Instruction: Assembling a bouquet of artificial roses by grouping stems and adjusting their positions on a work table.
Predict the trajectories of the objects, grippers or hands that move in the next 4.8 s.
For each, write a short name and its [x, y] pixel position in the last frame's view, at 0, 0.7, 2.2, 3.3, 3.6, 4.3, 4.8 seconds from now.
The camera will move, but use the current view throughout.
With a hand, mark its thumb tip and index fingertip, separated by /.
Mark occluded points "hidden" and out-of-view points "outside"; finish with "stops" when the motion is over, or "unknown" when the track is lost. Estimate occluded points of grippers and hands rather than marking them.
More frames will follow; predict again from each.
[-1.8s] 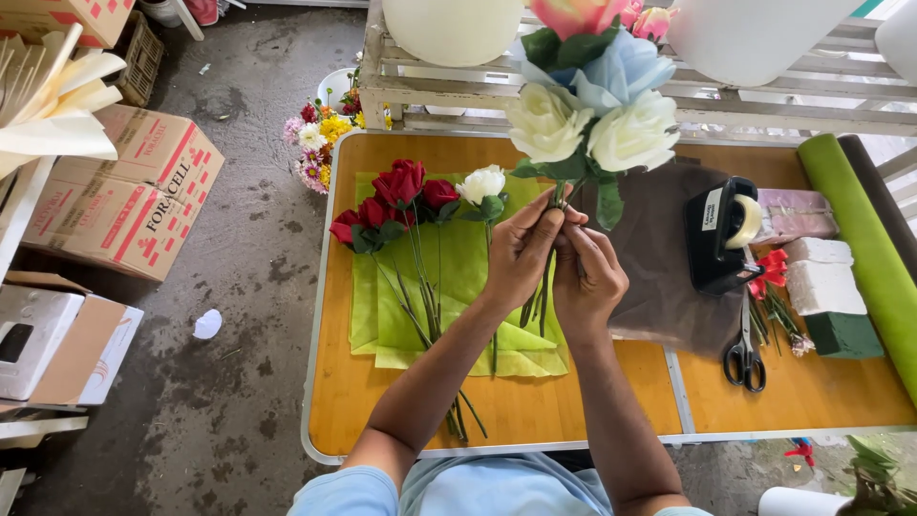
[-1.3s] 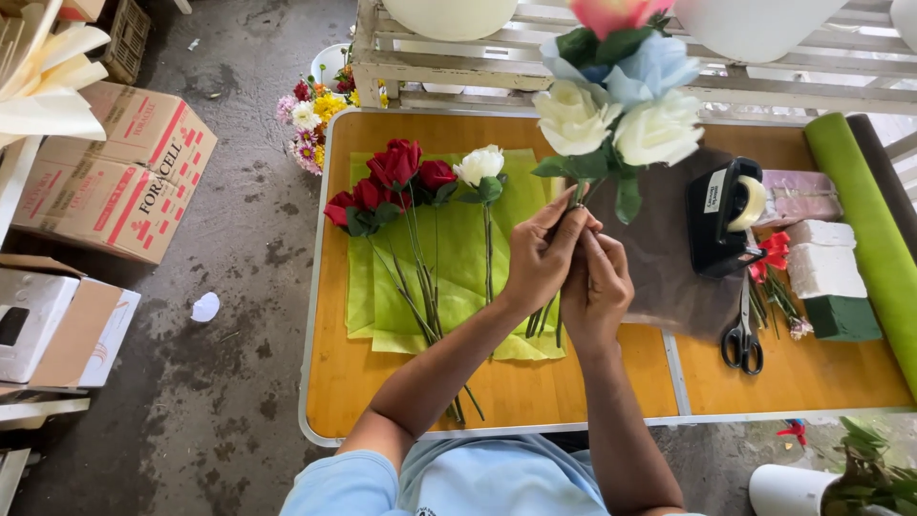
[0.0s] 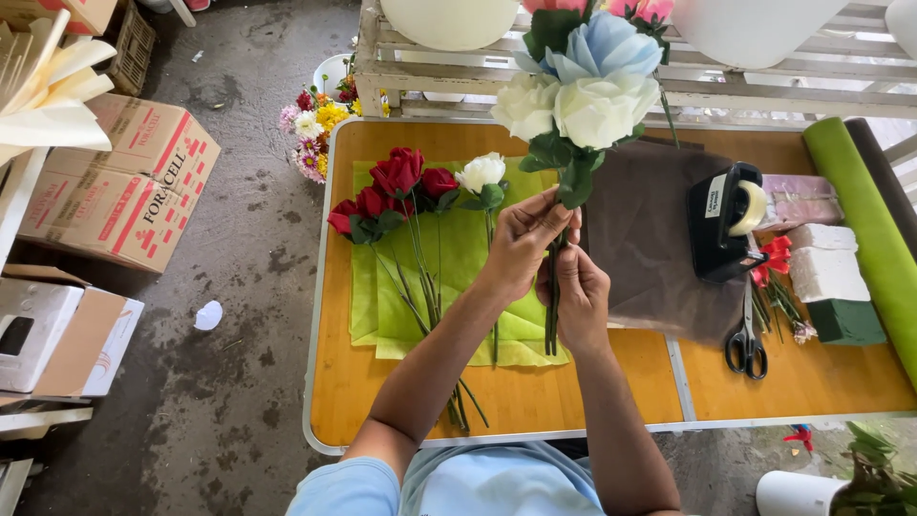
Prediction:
bouquet of pink, blue and white artificial roses: [576, 118] [551, 106] [579, 110] [524, 92] [394, 113] [462, 81] [546, 87]
white artificial rose: [486, 201] [486, 201] [486, 201] [486, 201] [486, 201] [508, 199] [641, 197]
left hand: [574, 209]/[582, 193] [544, 201]/[553, 185] [575, 216]/[570, 189] [529, 192]/[542, 176] [422, 160]/[432, 140] [482, 170]/[491, 148] [534, 188]/[544, 163]
right hand: [570, 247]/[542, 271] [553, 252]/[545, 228] [536, 249]/[536, 240] [505, 251]/[522, 211] [535, 228]/[535, 216] [514, 250]/[512, 253] [580, 255]/[584, 253]

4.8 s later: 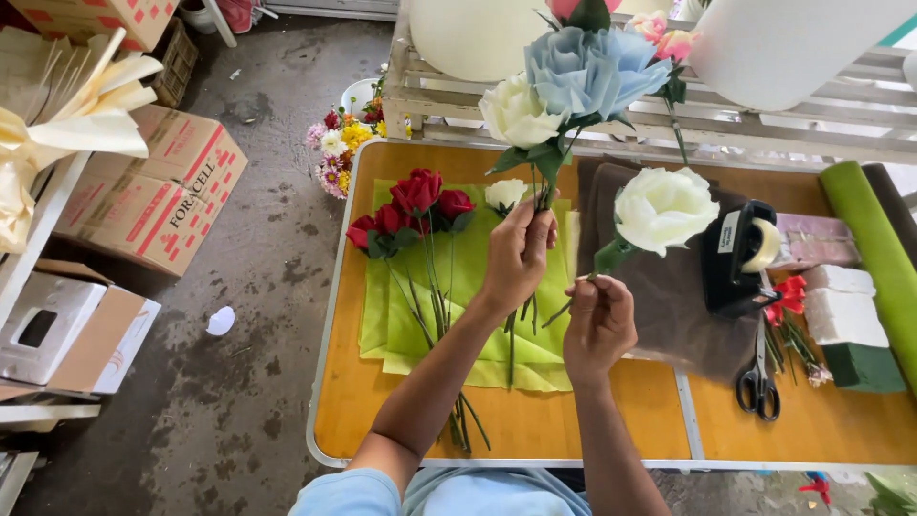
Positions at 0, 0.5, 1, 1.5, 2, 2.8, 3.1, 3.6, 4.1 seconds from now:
bouquet of pink, blue and white artificial roses: [562, 122] [576, 118] [568, 130] [570, 138] [622, 150] [595, 137] [598, 142] [592, 141] [677, 184]
white artificial rose: [648, 229] [597, 181] [579, 173] [574, 172] [633, 222] [612, 163] [614, 164] hidden hidden
left hand: [546, 215]/[557, 192] [554, 223]/[566, 199] [550, 220]/[567, 217] [559, 219]/[571, 226] [571, 236]/[580, 213] [571, 227]/[576, 205] [577, 228]/[581, 205] [564, 232]/[574, 221] [594, 272]/[593, 242]
right hand: [588, 283]/[593, 281] [572, 259]/[575, 257] [565, 251]/[568, 249] [563, 250]/[565, 247] [574, 260]/[573, 256] [569, 246]/[580, 232] [572, 248]/[576, 232] [567, 262]/[586, 236] [555, 282]/[554, 269]

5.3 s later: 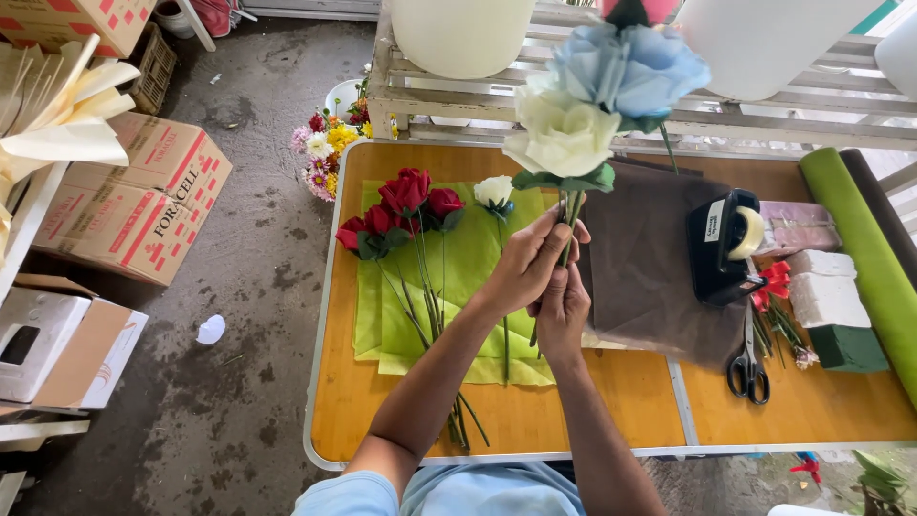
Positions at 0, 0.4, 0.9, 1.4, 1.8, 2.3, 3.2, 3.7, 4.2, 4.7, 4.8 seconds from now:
bouquet of pink, blue and white artificial roses: [587, 129] [583, 134] [434, 130] [479, 110] [519, 110] [532, 112] [534, 114] [559, 121] [542, 119] stops
white artificial rose: [499, 215] [499, 215] [499, 215] [609, 148] [591, 158] [614, 159] [599, 162] [624, 160] [590, 136] [602, 135] [598, 133]
left hand: [566, 224]/[592, 219] [558, 228]/[579, 224] [453, 182]/[472, 165] [491, 199]/[515, 179] [518, 220]/[550, 199] [524, 223]/[555, 201] [529, 213]/[550, 197] [540, 216]/[562, 196] [534, 209]/[556, 193] stops
right hand: [562, 263]/[536, 286] [555, 256]/[524, 270] [498, 288]/[510, 270] [564, 274]/[578, 255] [553, 294]/[567, 272] [552, 298]/[556, 271] [552, 280]/[554, 257] [551, 264]/[559, 244] [549, 262]/[553, 239] [542, 257]/[544, 236] [562, 245]/[561, 236]

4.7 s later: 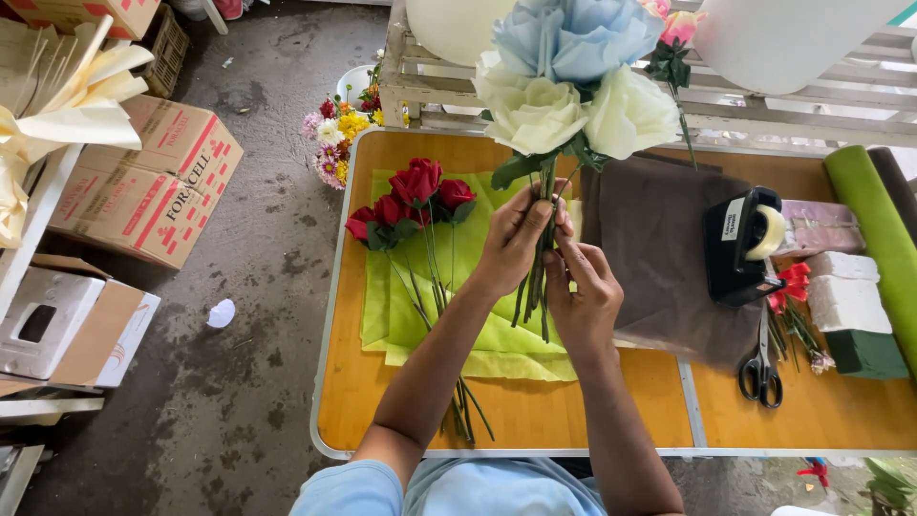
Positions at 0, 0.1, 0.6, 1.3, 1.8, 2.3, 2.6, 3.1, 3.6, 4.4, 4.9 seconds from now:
bouquet of pink, blue and white artificial roses: [566, 115] [561, 109] [589, 115] [580, 104] [529, 152] [578, 119] [602, 129] [602, 114] [549, 114] [613, 138] [631, 147]
white artificial rose: [623, 126] [619, 124] [647, 136] [634, 126] hidden hidden hidden hidden hidden hidden hidden
left hand: [549, 205]/[568, 187] [546, 205]/[567, 188] [556, 212]/[575, 203] [555, 208]/[573, 194] [512, 259]/[546, 267] [549, 222]/[578, 205] [564, 218]/[580, 226] [563, 214]/[580, 214] [551, 193]/[563, 210] [590, 243]/[585, 223] [577, 234]/[596, 231]
right hand: [555, 252]/[558, 230] [576, 240]/[576, 230] [575, 187]/[581, 187] [584, 192]/[588, 177] [513, 313]/[519, 307] [578, 275]/[592, 255] [585, 213]/[585, 208] [573, 222]/[576, 200] [540, 261]/[534, 255] [568, 215]/[583, 200] [595, 221]/[593, 210]

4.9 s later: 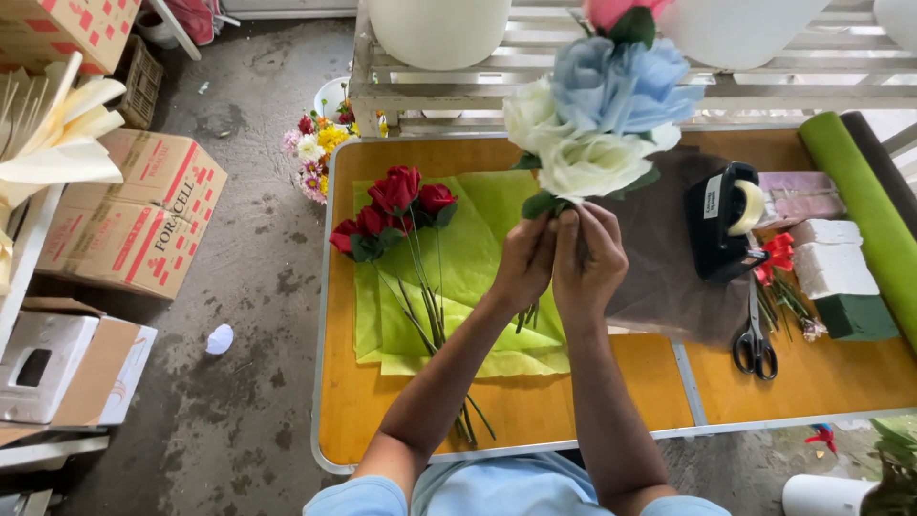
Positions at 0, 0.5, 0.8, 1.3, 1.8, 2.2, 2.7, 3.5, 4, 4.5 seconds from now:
bouquet of pink, blue and white artificial roses: [595, 136] [610, 134] [618, 134] [643, 146] [663, 158] [655, 156] [660, 155] [749, 215] [705, 187] [665, 172]
left hand: [553, 227]/[572, 221] [553, 223]/[564, 187] [557, 226]/[576, 194] [573, 244]/[564, 185] [578, 249]/[571, 196] [571, 237]/[579, 204] [575, 234]/[596, 220] [631, 280]/[643, 239] [622, 262]/[626, 221] [597, 246]/[614, 237]
right hand: [566, 212]/[564, 202] [570, 211]/[580, 205] [567, 211]/[581, 199] [574, 218]/[570, 223] [584, 200]/[577, 241] [564, 214]/[571, 244] [592, 210]/[568, 223] [650, 272]/[624, 261] [633, 246]/[606, 245] [621, 225]/[598, 233]

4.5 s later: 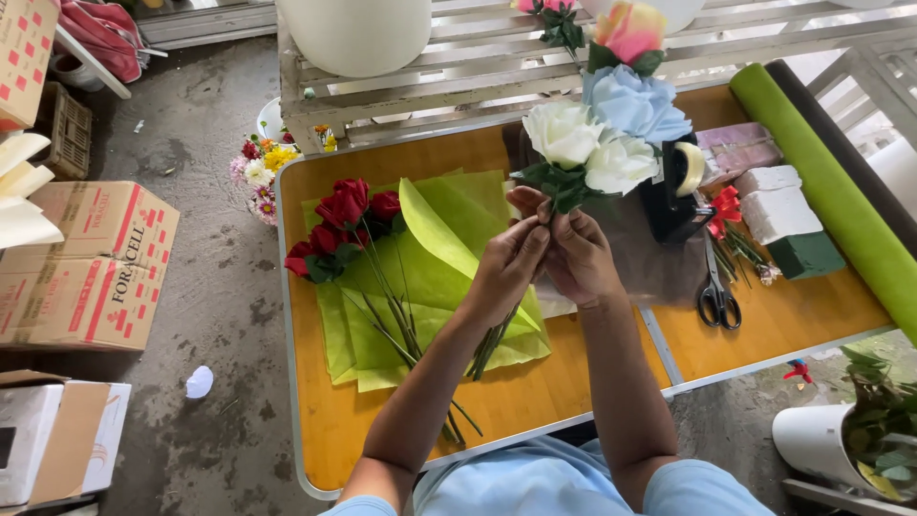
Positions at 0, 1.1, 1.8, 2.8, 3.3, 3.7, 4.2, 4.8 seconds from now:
bouquet of pink, blue and white artificial roses: [595, 146] [610, 197] [526, 146] [537, 147] [500, 132] [508, 135] stops
left hand: [543, 230]/[560, 218] [527, 241]/[539, 222] [516, 228]/[537, 226] [509, 219]/[528, 214] [501, 209]/[514, 214] [505, 211]/[518, 213] [501, 208]/[515, 216] [496, 211]/[514, 214]
right hand: [563, 205]/[543, 216] [545, 229]/[540, 250] [535, 223]/[518, 226] [734, 191]/[729, 191] [702, 196]/[701, 204] [700, 194]/[704, 202] [714, 187]/[717, 192] [714, 206]/[723, 212]

